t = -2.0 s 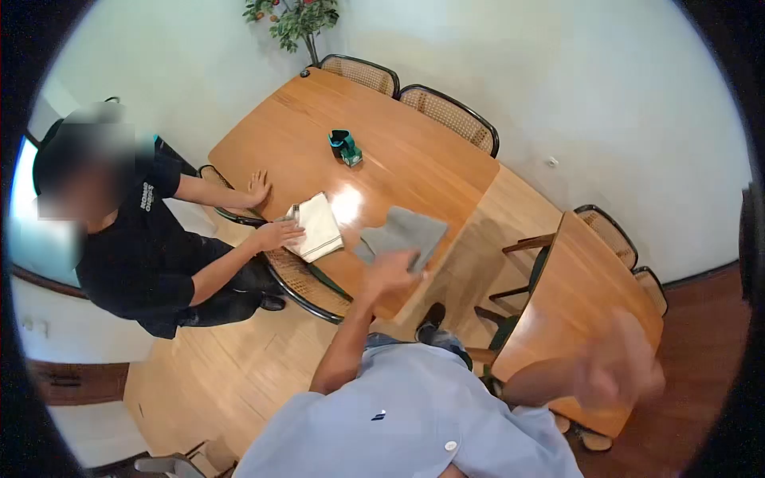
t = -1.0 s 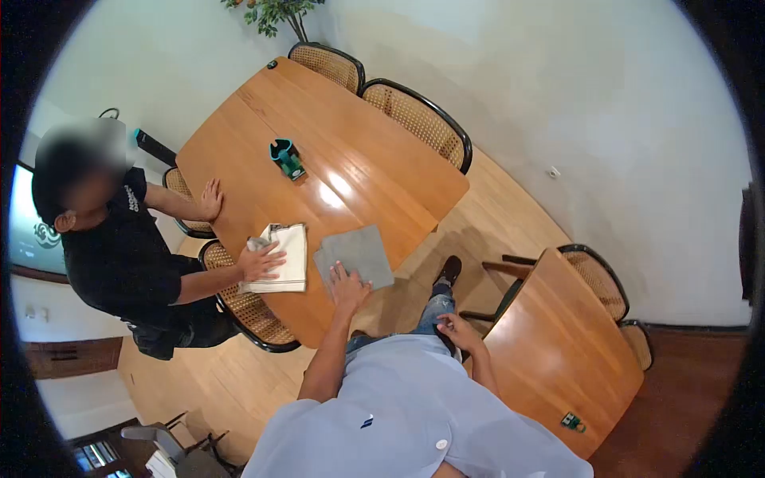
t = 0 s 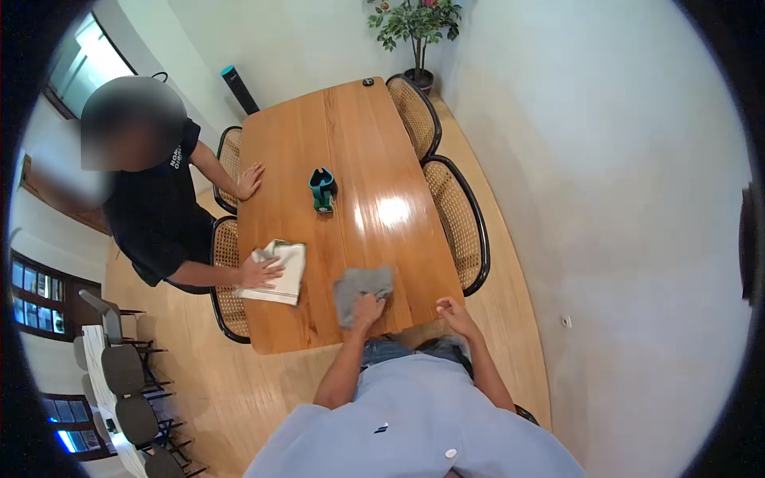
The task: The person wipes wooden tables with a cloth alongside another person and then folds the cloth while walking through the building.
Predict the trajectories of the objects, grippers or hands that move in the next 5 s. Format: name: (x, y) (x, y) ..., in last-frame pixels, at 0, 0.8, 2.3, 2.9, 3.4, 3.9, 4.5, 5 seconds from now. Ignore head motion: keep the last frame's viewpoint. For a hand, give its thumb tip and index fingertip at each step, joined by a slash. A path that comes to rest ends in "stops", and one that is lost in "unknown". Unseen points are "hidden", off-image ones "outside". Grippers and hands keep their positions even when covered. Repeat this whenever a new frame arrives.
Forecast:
grey cloth: (362, 292) (472, 241) (446, 176) (432, 157) (475, 230) (455, 179) (479, 229) (453, 156)
left hand: (379, 301)/(369, 297) (489, 257)/(485, 250) (482, 275)/(465, 282) (481, 261)/(458, 276) (479, 261)/(457, 275) (478, 264)/(457, 277) (494, 243)/(472, 254) (466, 162)/(455, 159)
right hand: (437, 308)/(437, 302) (497, 224)/(491, 215) (452, 184)/(461, 169) (437, 168)/(431, 149) (492, 243)/(474, 239) (461, 195)/(456, 173) (495, 242)/(476, 239) (473, 176)/(450, 164)

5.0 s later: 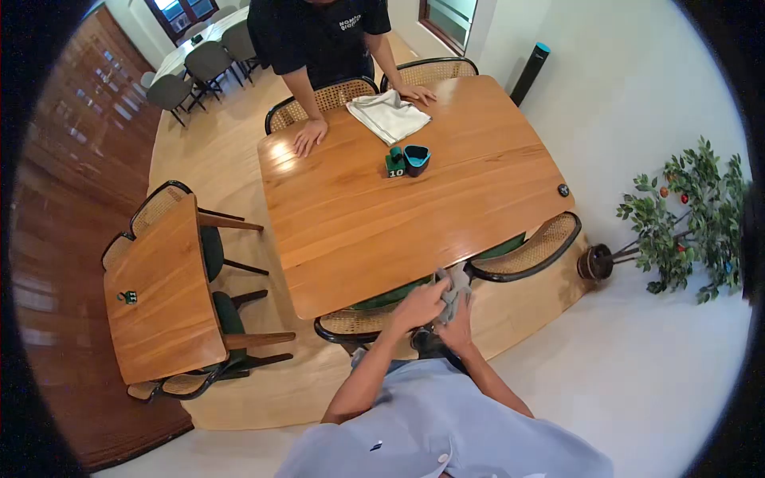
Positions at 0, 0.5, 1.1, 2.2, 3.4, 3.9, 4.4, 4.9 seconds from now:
grey cloth: (452, 290) (386, 255) (382, 226) (417, 231) (491, 218) (536, 153) (544, 199) (501, 178)
left hand: (440, 306)/(444, 291) (342, 323)/(324, 320) (320, 312)/(303, 309) (310, 312)/(297, 306) (440, 218)/(426, 206) stops
right hand: (431, 318)/(446, 290) (388, 276)/(391, 258) (365, 243)/(368, 220) (405, 254)/(404, 232) (489, 238)/(480, 225) (522, 151)/(534, 140) (533, 201)/(541, 187) (489, 187)/(491, 167)

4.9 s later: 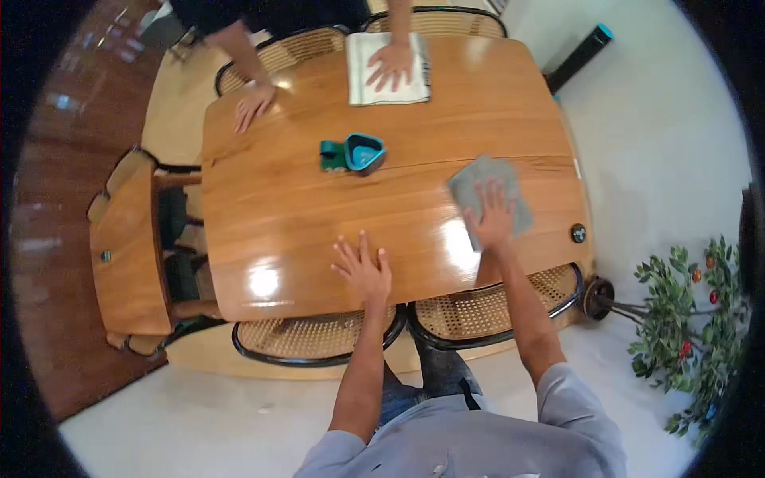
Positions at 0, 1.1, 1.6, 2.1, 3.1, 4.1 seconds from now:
grey cloth: (490, 202) (267, 231) (238, 297) (222, 249) (442, 276) (429, 267)
left hand: (375, 250)/(358, 234) (297, 253)/(281, 224) (264, 312)/(244, 287) (246, 246)/(225, 232) (389, 281)/(394, 272) (348, 287)/(303, 273)
right hand: (468, 210)/(480, 182) (357, 276)/(379, 246) (359, 277)/(387, 244) (356, 277)/(388, 245) (422, 299)/(425, 277) (409, 287)/(412, 248)

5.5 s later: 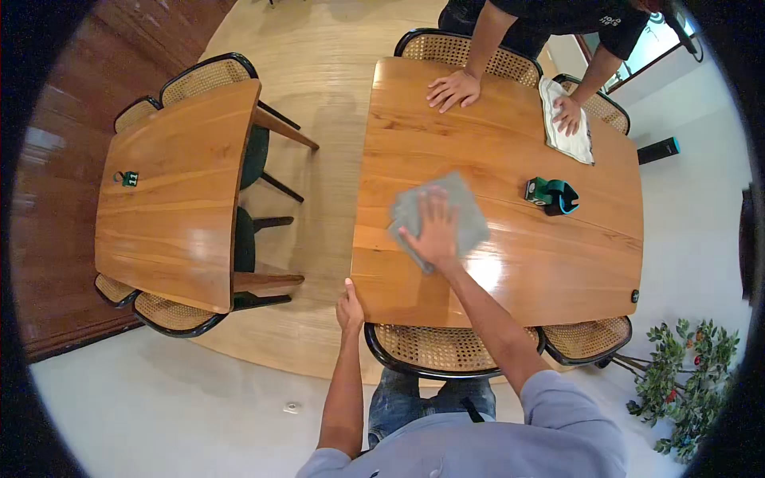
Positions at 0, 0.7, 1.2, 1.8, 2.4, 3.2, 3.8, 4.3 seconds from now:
grey cloth: (439, 221) (403, 308) (517, 250) (545, 272) (605, 249) (571, 306) (601, 274) hidden
left hand: (347, 281)/(356, 291) (337, 288)/(346, 282) (351, 285)/(335, 275) (517, 280)/(509, 260) (541, 276)/(537, 255) stops
right hand: (402, 230)/(424, 193) (384, 318)/(384, 283) (507, 241)/(528, 222) (533, 274)/(539, 249) (603, 241)/(615, 230) (561, 306)/(574, 286) (600, 268)/(612, 255) unknown

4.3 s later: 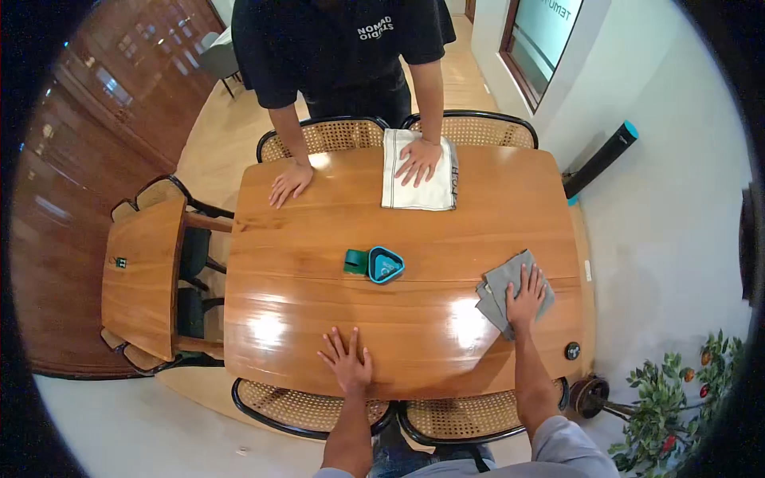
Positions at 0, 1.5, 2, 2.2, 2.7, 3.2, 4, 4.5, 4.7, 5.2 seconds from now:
grey cloth: hidden (530, 367) (401, 365) (385, 369) (361, 368) (236, 340) (249, 295) (330, 379) (310, 394) (230, 409)
left hand: (365, 350)/(354, 330) (363, 350)/(353, 330) (354, 351)/(348, 331) (347, 353)/(345, 332) (327, 364)/(320, 350) (259, 348)/(245, 330) (267, 307)/(262, 288) (316, 377)/(320, 368) (286, 387)/(305, 380) (219, 415)/(230, 406)

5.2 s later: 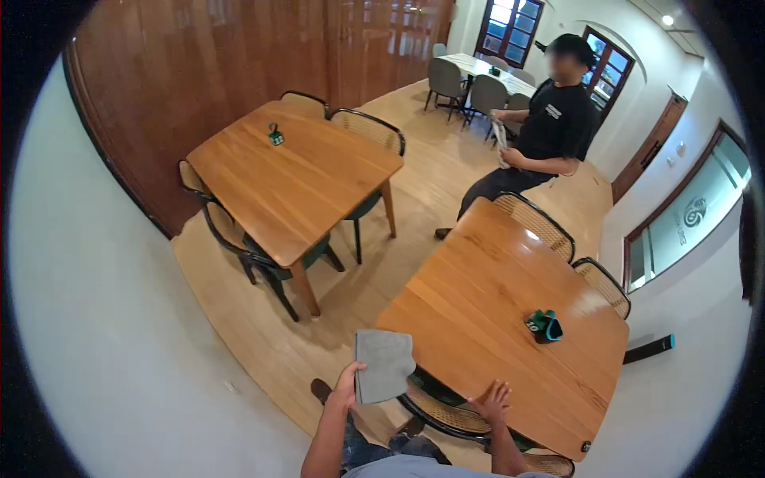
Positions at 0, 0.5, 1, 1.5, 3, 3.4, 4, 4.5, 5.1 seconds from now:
grey cloth: (384, 366) (284, 342) (329, 290) (298, 225) (306, 227) (299, 231) (286, 232) (284, 233) (287, 243)
left hand: (365, 364)/(377, 362) (263, 327)/(276, 330) (241, 301)/(247, 299) (247, 246)/(245, 240) (236, 241)/(231, 237) (238, 238)/(230, 238) (231, 264)/(235, 257) (235, 272)/(234, 261) (237, 252)/(234, 244)
right hand: (468, 401)/(498, 382) (301, 341)/(311, 327) (319, 286)/(339, 284) (274, 235)/(278, 219) (289, 239)/(287, 224) (285, 248)/(280, 230) (276, 252)/(282, 233) (280, 260)/(283, 241) (282, 256)/(289, 243)

